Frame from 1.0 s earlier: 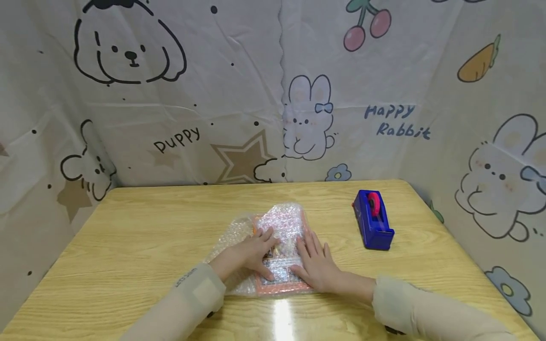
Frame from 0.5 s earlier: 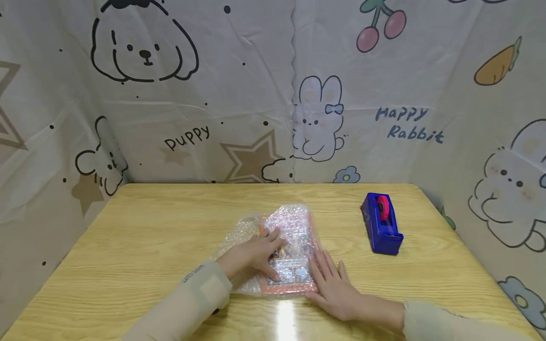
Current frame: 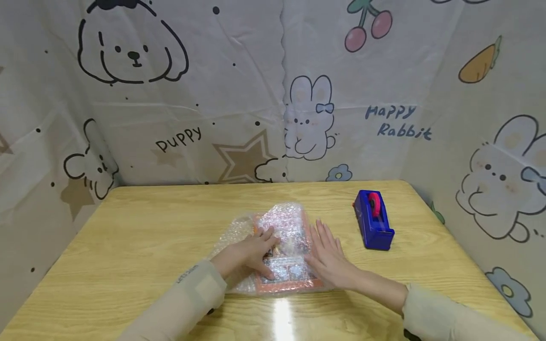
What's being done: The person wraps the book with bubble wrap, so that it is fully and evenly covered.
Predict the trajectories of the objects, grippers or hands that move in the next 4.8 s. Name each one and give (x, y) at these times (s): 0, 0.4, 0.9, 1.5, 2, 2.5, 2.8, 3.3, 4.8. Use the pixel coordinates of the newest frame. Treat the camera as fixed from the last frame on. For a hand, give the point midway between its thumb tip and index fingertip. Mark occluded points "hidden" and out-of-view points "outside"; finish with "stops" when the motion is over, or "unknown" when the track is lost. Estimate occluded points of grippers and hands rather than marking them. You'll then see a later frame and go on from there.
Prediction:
clear bubble wrap sheet: (273, 250) (271, 252) (270, 251) (268, 252) (265, 253) (273, 251) (280, 250) (284, 250) (287, 250)
right hand: (306, 240) (287, 235) (281, 239) (281, 239) unknown

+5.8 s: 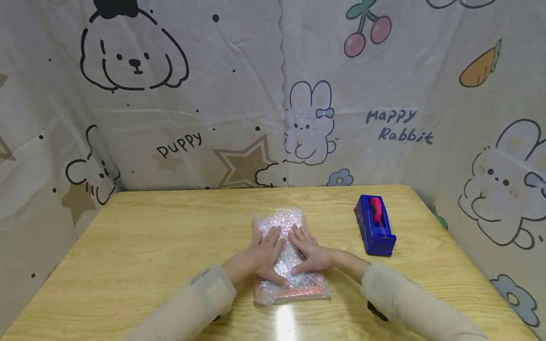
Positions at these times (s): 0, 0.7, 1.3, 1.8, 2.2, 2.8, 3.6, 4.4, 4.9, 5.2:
blue tape dispenser: (375, 225) (375, 225) (375, 225) (375, 225) (375, 225) (375, 225) (371, 225) (364, 217) stops
strip of clear tape: hidden hidden hidden hidden hidden hidden (384, 230) (373, 227) (377, 235) (377, 241)
right hand: (289, 248) (297, 252) (312, 257) (353, 249) (381, 227) (380, 229) (380, 233) (368, 229) (375, 238) (375, 246)

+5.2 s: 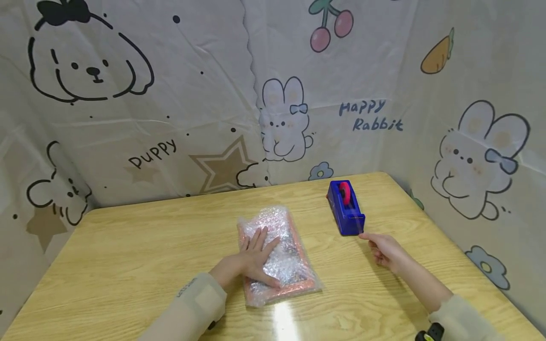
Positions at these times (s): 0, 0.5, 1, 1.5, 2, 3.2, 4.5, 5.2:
strip of clear tape: (359, 230) (361, 225) (357, 220) (357, 220) (356, 220) (287, 245) stops
right hand: (358, 235) (360, 223) (354, 218) (352, 220) (352, 220) (286, 237) (287, 250) (289, 250)

